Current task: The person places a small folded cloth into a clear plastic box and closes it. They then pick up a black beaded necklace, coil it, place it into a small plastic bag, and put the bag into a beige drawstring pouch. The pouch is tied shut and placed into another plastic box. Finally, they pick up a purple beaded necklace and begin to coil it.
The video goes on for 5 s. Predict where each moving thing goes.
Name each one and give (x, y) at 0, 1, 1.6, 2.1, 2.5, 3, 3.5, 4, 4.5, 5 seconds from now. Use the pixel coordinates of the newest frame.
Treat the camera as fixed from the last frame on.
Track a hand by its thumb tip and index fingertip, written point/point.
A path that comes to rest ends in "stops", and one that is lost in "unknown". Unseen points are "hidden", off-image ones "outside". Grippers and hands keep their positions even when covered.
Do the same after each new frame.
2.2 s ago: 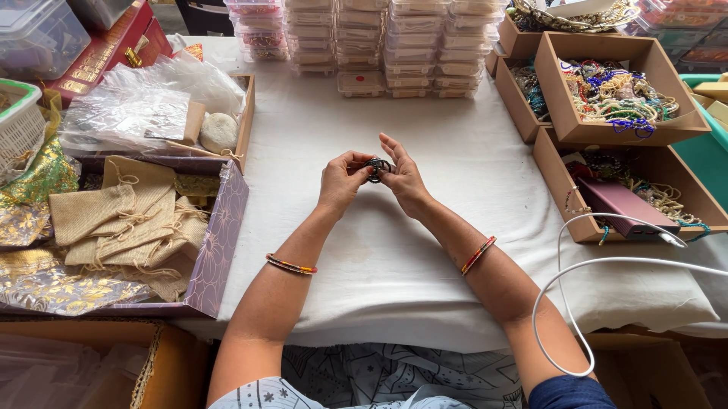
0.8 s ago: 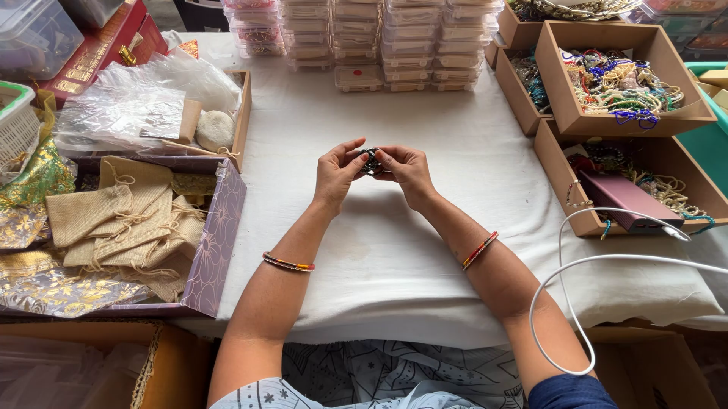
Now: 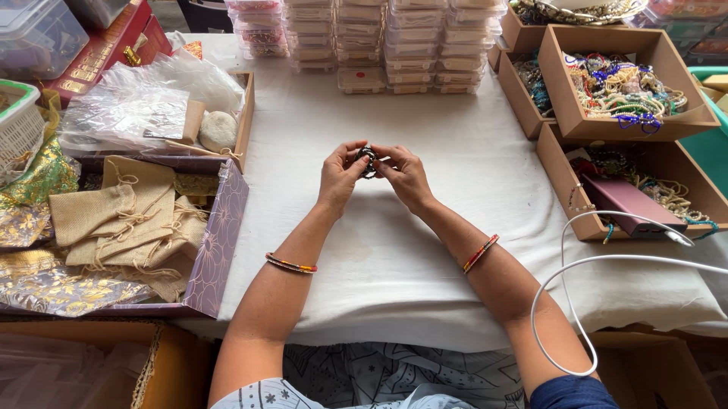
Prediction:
black beaded necklace: (366, 161) (377, 171) (371, 170) (373, 171) (374, 169) (374, 170) (381, 156) (381, 158) (382, 145) (378, 150)
small clear plastic bag: hidden hidden hidden hidden hidden (188, 57) (354, 123) (361, 141) (342, 132) (358, 135)
left hand: (366, 156)/(367, 144) (376, 159)/(378, 153) (372, 157)/(366, 155) (173, 76)/(175, 86) (155, 138)/(133, 134) (194, 54)/(186, 58) (351, 145)/(351, 140) (348, 150)/(348, 145) (348, 155)/(354, 157) (347, 142)/(350, 141)
right hand: (377, 162)/(370, 147) (382, 160)/(373, 147) (377, 160)/(371, 151) (376, 163)/(370, 155) (377, 161)/(370, 153) (378, 162)/(370, 154) (387, 148)/(381, 139) (387, 153)/(382, 142) (387, 143)/(383, 131) (384, 147)/(378, 135)

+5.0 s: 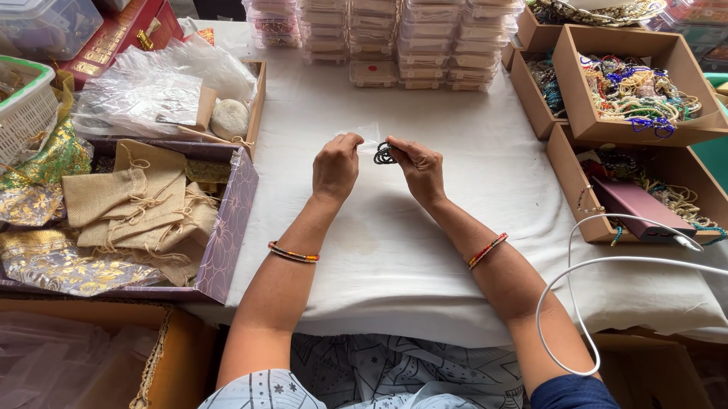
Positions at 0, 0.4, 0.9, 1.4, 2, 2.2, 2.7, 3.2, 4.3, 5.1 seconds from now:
black beaded necklace: (386, 153) (378, 165) (369, 173) (373, 168) (378, 162) (379, 160) (393, 163) (365, 166) (378, 177) (387, 187)
small clear plastic bag: (366, 137) (361, 136) (367, 144) (367, 158) (373, 153) (379, 154) (396, 143) (388, 159) (394, 166) (387, 165)
left hand: (355, 144)/(358, 143) (354, 148)/(355, 151) (347, 154)/(358, 144) (369, 168)/(381, 150) (383, 154)/(377, 132) (383, 150)/(374, 136) (378, 153)/(352, 118) (370, 145)/(370, 142) (364, 147)/(366, 153) (384, 173)/(383, 170)
right hand: (392, 151)/(387, 139) (383, 162)/(375, 151) (375, 169)/(367, 158) (376, 171)/(366, 160) (385, 160)/(384, 155) (387, 157)/(388, 153) (407, 136)/(412, 135) (413, 138)/(412, 134) (415, 145)/(416, 146) (400, 157)/(406, 154)

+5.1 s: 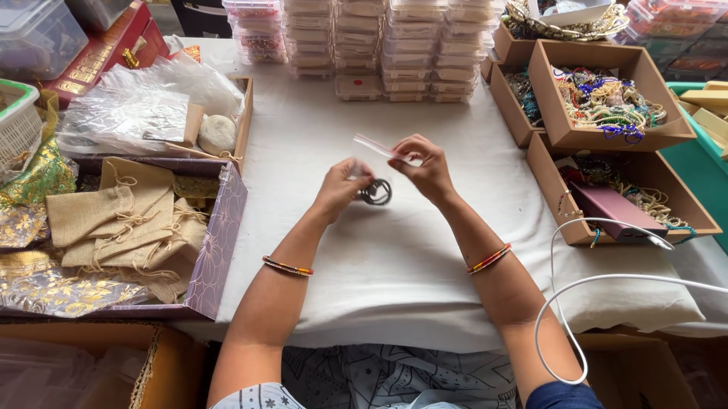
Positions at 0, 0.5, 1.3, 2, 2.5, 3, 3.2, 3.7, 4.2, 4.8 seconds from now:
black beaded necklace: (377, 192) (358, 185) (368, 162) (363, 181) (366, 178) (370, 166) (372, 171) (393, 161) (390, 161) (393, 149)
small clear plastic bag: (375, 170) (354, 184) (366, 151) (368, 173) (366, 174) (370, 165) (372, 169) (393, 159) (391, 159) (396, 145)
beige drawstring pouch: (85, 212) (85, 212) (85, 212) (85, 212) (85, 212) (85, 212) (85, 212) (106, 199) (170, 31) (352, 155)
left hand: (373, 178)/(372, 176) (349, 176)/(356, 167) (356, 154)/(351, 151) (366, 173)/(369, 173) (364, 170)/(367, 161) (371, 168)/(364, 152) (357, 160)/(352, 143) (140, 177)/(112, 182) (191, 56)/(182, 58) (355, 160)/(355, 157)
right hand: (388, 163)/(394, 160) (370, 187)/(368, 173) (375, 170)/(377, 164) (387, 155)/(395, 139) (364, 183)/(366, 156) (376, 173)/(373, 161) (376, 170)/(374, 158) (395, 159)/(395, 149) (391, 162)/(392, 152) (400, 148)/(405, 138)

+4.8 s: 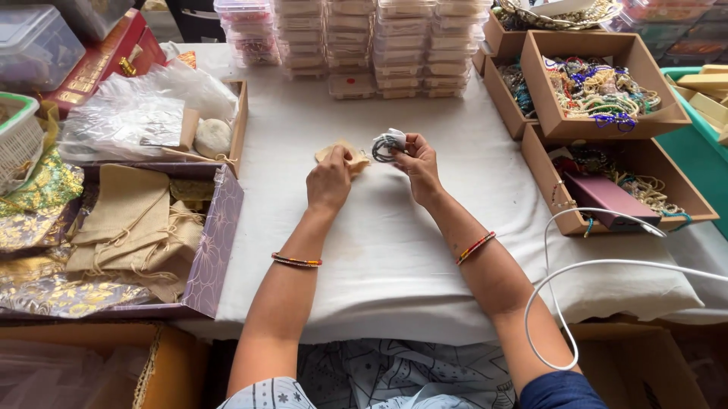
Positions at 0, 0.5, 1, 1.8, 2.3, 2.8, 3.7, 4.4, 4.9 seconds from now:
black beaded necklace: (386, 149) (369, 163) (377, 152) (367, 162) (361, 167) (370, 168) (380, 163) (371, 158) hidden
small clear plastic bag: (388, 145) (370, 160) (377, 151) (358, 184) (361, 166) (370, 168) (378, 162) (371, 156) (361, 162)
beige drawstring pouch: (342, 158) (352, 152) (354, 161) (351, 163) (350, 162) (336, 163) (333, 147) (328, 135) (339, 158)
left hand: (349, 162)/(349, 158) (355, 166)/(359, 145) (358, 172)/(361, 154) (360, 162)/(359, 158) (352, 164)/(359, 159) (353, 167)/(355, 163) (359, 170)/(361, 162) (352, 151)/(329, 130) (352, 167)/(325, 154)
right hand: (392, 148)/(396, 138) (377, 163)/(379, 152) (374, 154)/(385, 132) (372, 179)/(362, 185) (368, 170)/(365, 168) (370, 171)/(365, 161) (371, 164)/(372, 142) (367, 155)/(376, 141) (366, 165)/(361, 162)

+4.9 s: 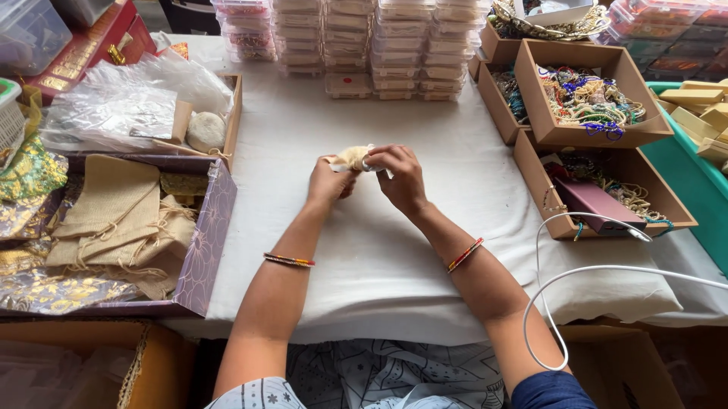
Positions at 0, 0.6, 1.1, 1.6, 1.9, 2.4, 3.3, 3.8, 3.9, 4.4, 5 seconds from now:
small clear plastic bag: (369, 162) (373, 188) (367, 188) (362, 176) (364, 175) (362, 174) hidden hidden hidden hidden hidden
beige drawstring pouch: (350, 158) (356, 161) (351, 158) (350, 154) (349, 150) (352, 151) (351, 152) (368, 161) stops
left hand: (358, 167)/(330, 152) (367, 177)/(360, 176) (356, 170)/(352, 171) (355, 166)/(353, 166) (353, 171)/(355, 166) (348, 166)/(346, 165) (353, 173)/(351, 160) (362, 175)/(362, 158) (370, 180)/(371, 164) (367, 179)/(364, 177) (373, 186)/(362, 167)
right hand: (373, 166)/(369, 163) (384, 198)/(368, 182) (375, 195)/(365, 190) (371, 178)/(371, 172) (369, 179)/(365, 167) (367, 175)/(364, 165) (362, 174)/(363, 167) (376, 173)/(380, 156) (380, 171)/(382, 155) (381, 164)/(381, 156) (388, 177)/(383, 161)

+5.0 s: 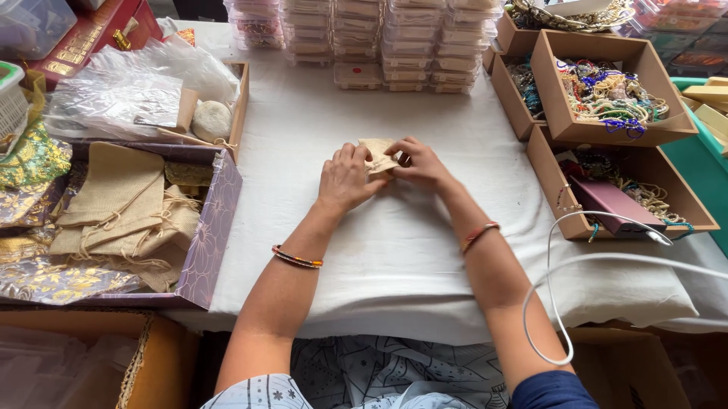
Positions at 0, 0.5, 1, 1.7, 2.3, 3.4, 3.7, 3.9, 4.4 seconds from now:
left hand: (378, 181)/(367, 162) (354, 167)/(360, 168) (356, 161)/(362, 163) (364, 170)/(369, 146) (365, 180)/(369, 169) (375, 180)/(369, 173) (374, 166)/(368, 167) (374, 167)/(366, 162) (374, 176)/(369, 172)
right hand: (393, 171)/(388, 156) (406, 158)/(402, 161) (384, 178)/(384, 178) (372, 178)/(372, 170) (382, 172)/(382, 166) (382, 174)/(381, 169) (380, 168)/(378, 163) (384, 169)/(387, 159) (379, 177)/(382, 170)

